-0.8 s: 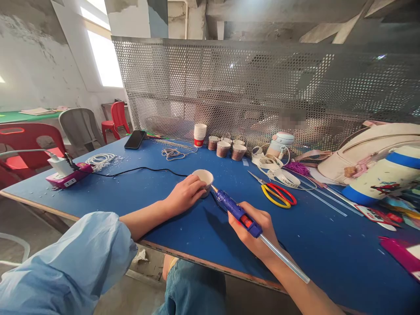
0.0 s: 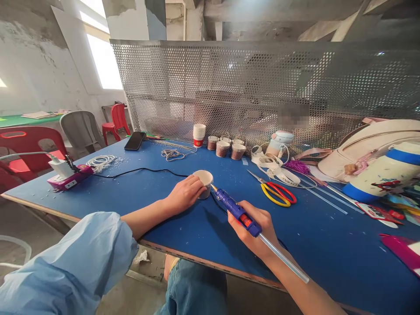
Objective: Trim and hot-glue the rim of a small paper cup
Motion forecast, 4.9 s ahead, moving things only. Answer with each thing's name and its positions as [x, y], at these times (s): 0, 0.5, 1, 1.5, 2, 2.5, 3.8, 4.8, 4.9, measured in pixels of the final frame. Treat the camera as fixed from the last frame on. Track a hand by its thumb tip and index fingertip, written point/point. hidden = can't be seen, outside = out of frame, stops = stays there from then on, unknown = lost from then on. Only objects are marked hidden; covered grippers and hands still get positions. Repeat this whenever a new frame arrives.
blue hot glue gun: [236, 212] [236, 210] [238, 206] [235, 206] [235, 205] [235, 205] [253, 188] stops
left hand: [205, 189]/[202, 193] [208, 189]/[201, 192] [206, 192]/[204, 185] [196, 183]/[192, 188] [201, 194]/[199, 185] [200, 187]/[200, 189] [176, 161]/[173, 169] [197, 179]/[202, 176] [204, 186]/[209, 184]
right hand: [231, 212]/[235, 218] [232, 211]/[236, 218] [233, 209]/[237, 214] [231, 208]/[234, 213] [233, 208]/[234, 211] [231, 208]/[234, 211] [242, 190]/[241, 195] [241, 189]/[241, 187] [240, 190]/[240, 189]

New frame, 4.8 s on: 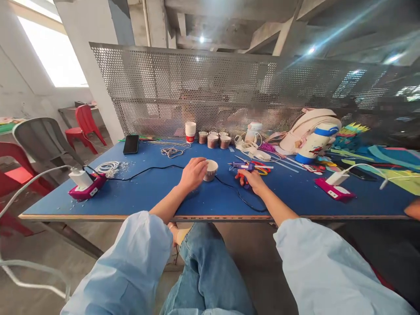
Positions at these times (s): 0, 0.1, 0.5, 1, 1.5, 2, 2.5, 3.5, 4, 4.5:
small brown paper cup with white rim: [210, 170] [211, 170] [206, 173] [194, 167] stops
blue hot glue gun: [243, 167] [243, 168] [240, 164] [217, 155] [217, 162] [214, 166] [214, 168] [212, 171] stops
left hand: [206, 168]/[209, 165] [212, 172]/[215, 170] [198, 169]/[202, 169] [192, 158]/[191, 161] [189, 160]/[189, 162] [193, 159]/[189, 164] [190, 157]/[192, 162] [192, 164]/[195, 164] stops
right hand: [236, 170]/[235, 170] [236, 171]/[235, 171] [233, 167]/[234, 172] [212, 156]/[212, 161] [211, 165]/[211, 171] [209, 169]/[209, 177] [207, 171]/[210, 176] [207, 174]/[210, 178] [207, 173]/[213, 179] [206, 173]/[214, 178]

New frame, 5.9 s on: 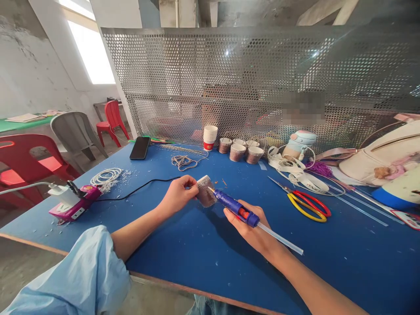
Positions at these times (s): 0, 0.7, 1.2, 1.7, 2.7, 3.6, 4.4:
small brown paper cup with white rim: [205, 192] [207, 194] [208, 193] [209, 190] [214, 203] [216, 200] [215, 205]
blue hot glue gun: [236, 208] [247, 198] [248, 198] [247, 198] [254, 191] [252, 188] [254, 187]
left hand: [196, 189]/[196, 191] [203, 195]/[206, 192] [211, 209]/[211, 192] [210, 220]/[217, 196] [195, 184]/[191, 189] [224, 211]/[225, 206] [216, 216]/[219, 198]
right hand: [225, 209]/[237, 220] [234, 200]/[243, 212] [235, 200]/[246, 212] [234, 199]/[243, 210] [241, 191]/[247, 206] [240, 189]/[244, 203] [242, 187]/[245, 200]

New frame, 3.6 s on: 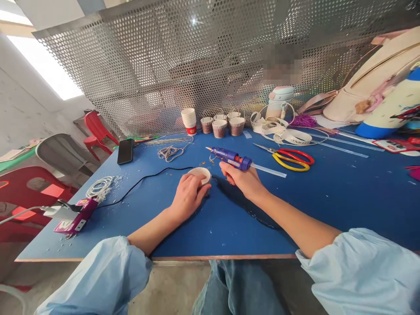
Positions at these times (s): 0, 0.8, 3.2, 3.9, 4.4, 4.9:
blue hot glue gun: [230, 158] [233, 157] [236, 152] stops
left hand: [209, 186]/[209, 182] [203, 193]/[201, 176] unknown
right hand: [220, 163]/[226, 174] [222, 160]/[228, 171] [225, 155]/[229, 164] stops

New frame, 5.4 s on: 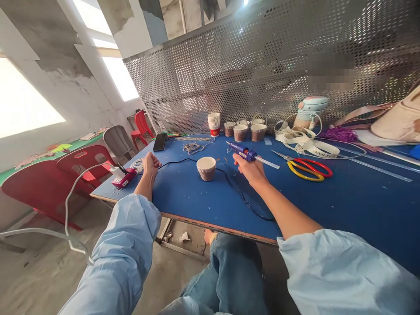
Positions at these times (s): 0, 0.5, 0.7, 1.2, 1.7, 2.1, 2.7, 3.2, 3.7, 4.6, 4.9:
small brown paper cup with white rim: [207, 168] [207, 168] [207, 168] [209, 166] [203, 157] [202, 156] [204, 163] [204, 160] stops
blue hot glue gun: [243, 152] [241, 153] [240, 153] [239, 153] [235, 157] [226, 167] [227, 170] [226, 170] [224, 172] [222, 177] [223, 175]
left hand: [153, 150]/[156, 150] [152, 155]/[152, 154] [165, 155]/[161, 146] [213, 171]/[211, 169] [196, 158]/[198, 157] [195, 151]/[197, 154] [200, 158]/[203, 160] [200, 159]/[203, 162] stops
right hand: [234, 154]/[236, 162] [233, 155]/[235, 164] [232, 156]/[235, 165] [232, 156]/[234, 165] [226, 160]/[231, 168] [217, 170]/[225, 177] [217, 171]/[225, 180] [214, 172]/[225, 181] [215, 172]/[223, 182] [213, 178]/[219, 186] [214, 177]/[222, 185]

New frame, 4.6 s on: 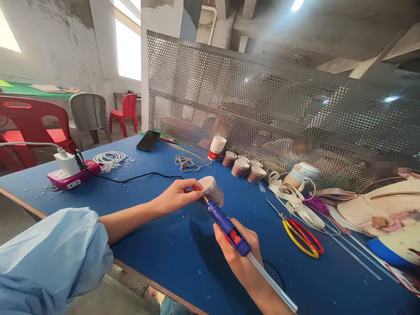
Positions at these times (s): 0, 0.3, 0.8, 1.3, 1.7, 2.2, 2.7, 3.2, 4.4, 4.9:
small brown paper cup with white rim: [211, 192] [211, 193] [211, 193] [208, 196] [208, 207] [203, 212] [210, 209] [204, 211] [212, 204] [210, 201]
blue hot glue gun: [228, 227] [230, 227] [228, 228] [243, 224] [237, 227] [218, 228] [244, 208] [218, 224] [245, 218] [241, 220]
left hand: [206, 194]/[202, 197] [205, 194]/[202, 197] [205, 195]/[202, 198] [198, 194]/[196, 196] [202, 204]/[201, 206] [205, 210]/[202, 213] [202, 206]/[208, 206] [206, 207]/[208, 211] [202, 206]/[208, 209] [200, 206]/[200, 209]
right hand: [216, 226]/[221, 240] [218, 226]/[225, 241] [217, 226]/[226, 241] [225, 219]/[232, 236] [220, 223]/[220, 210] [215, 227]/[212, 215] [228, 210]/[228, 211] [214, 225]/[213, 214] [228, 215]/[226, 204] [228, 218]/[225, 211]

